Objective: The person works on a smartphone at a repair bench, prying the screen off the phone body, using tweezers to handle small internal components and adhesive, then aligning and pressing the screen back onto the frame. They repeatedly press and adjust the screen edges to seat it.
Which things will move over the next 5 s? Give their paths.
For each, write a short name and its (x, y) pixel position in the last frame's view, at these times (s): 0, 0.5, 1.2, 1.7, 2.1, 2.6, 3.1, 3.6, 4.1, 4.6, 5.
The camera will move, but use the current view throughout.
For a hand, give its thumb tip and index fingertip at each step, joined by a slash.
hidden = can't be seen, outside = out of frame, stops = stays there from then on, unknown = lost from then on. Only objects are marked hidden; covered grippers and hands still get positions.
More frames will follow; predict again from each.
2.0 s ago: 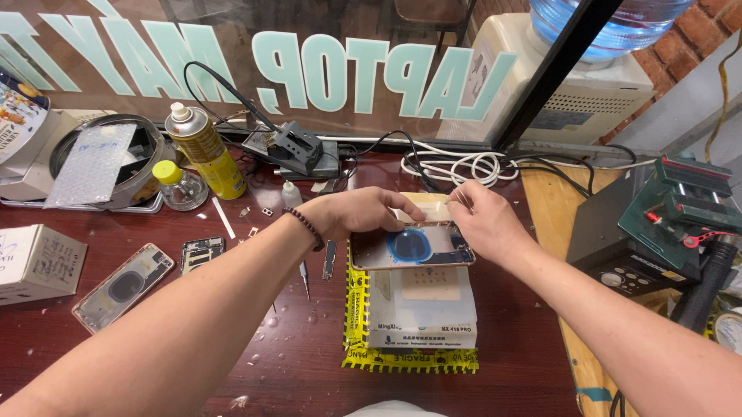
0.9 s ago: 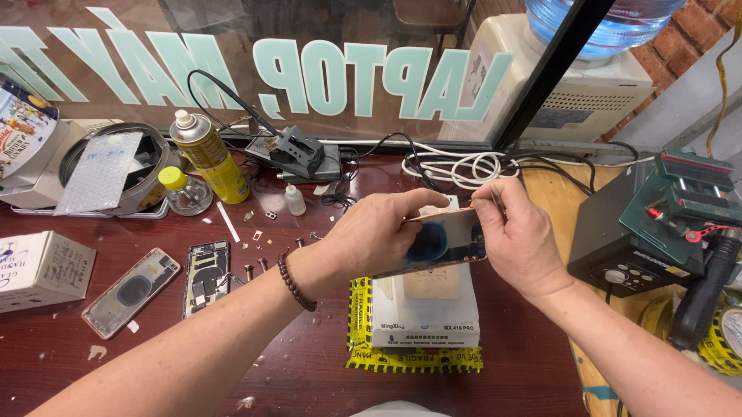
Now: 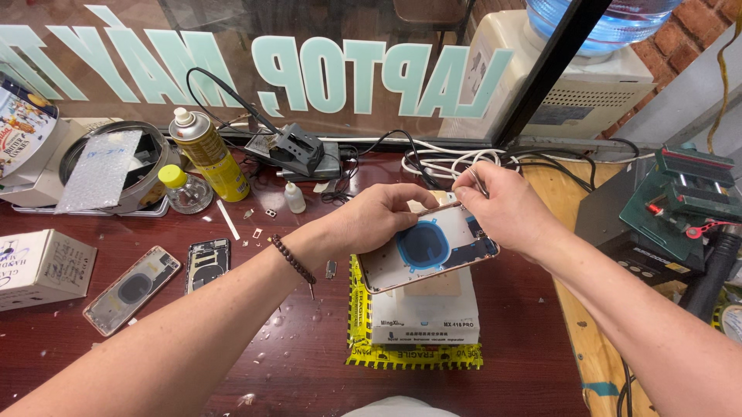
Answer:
rose-gold phone housing with blue-edged coil: (425, 247) (428, 255) (425, 251) (424, 254) (423, 251) (425, 251) (420, 252) (418, 255) (411, 257) (409, 252) (409, 251)
thin metal tweezers: (478, 183) (476, 186) (476, 184) (474, 187) (473, 191) (483, 182) (474, 197) (468, 201) (435, 223) (432, 219) (430, 219)
left hand: (417, 222)/(435, 214) (416, 230)/(441, 206) (414, 228)/(441, 213) (414, 229)/(431, 219) (413, 227)/(429, 222) (410, 223)/(433, 212) (413, 228)/(429, 222) (407, 234)/(422, 231) (402, 243)/(415, 236) stops
right hand: (458, 190)/(461, 193) (457, 197)/(457, 199) (456, 195)/(458, 198) (455, 197)/(454, 199) (454, 203)/(452, 207) (460, 192)/(457, 192) (456, 207)/(452, 212) (454, 208)/(454, 206) (431, 230)/(431, 229) stops

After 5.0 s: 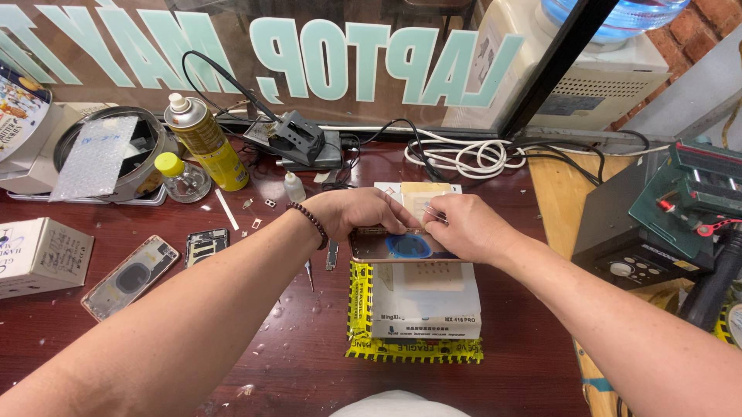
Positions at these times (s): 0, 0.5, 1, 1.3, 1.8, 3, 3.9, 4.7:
rose-gold phone housing with blue-edged coil: (412, 246) (411, 248) (412, 248) (412, 249) (417, 259) (437, 251) (425, 254) (412, 263)
thin metal tweezers: (435, 213) (433, 215) (428, 217) (436, 215) (474, 207) (506, 176) (480, 183) (450, 201)
left hand: (404, 233)/(418, 229) (406, 233)/(419, 230) (406, 235)/(419, 231) (404, 236)/(418, 232) (414, 240)/(416, 227) (424, 229)/(453, 194) (413, 234)/(421, 215) (409, 243)/(414, 238)
right hand: (429, 225)/(431, 223) (429, 227)/(433, 227) (429, 228)/(436, 227) (427, 226)/(429, 222) (459, 207)/(460, 203) (481, 176)/(480, 180) (468, 188)/(468, 188) (441, 208)/(439, 201)

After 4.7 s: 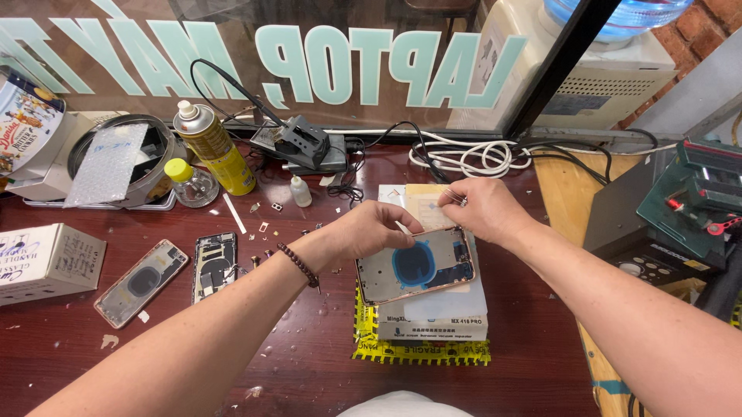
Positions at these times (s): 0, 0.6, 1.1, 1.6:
thin metal tweezers: (453, 202) (453, 196) (455, 197) (492, 187)
right hand: (445, 209)/(443, 202) (445, 203)/(447, 199) (449, 203)/(448, 197) (489, 183)/(474, 185)

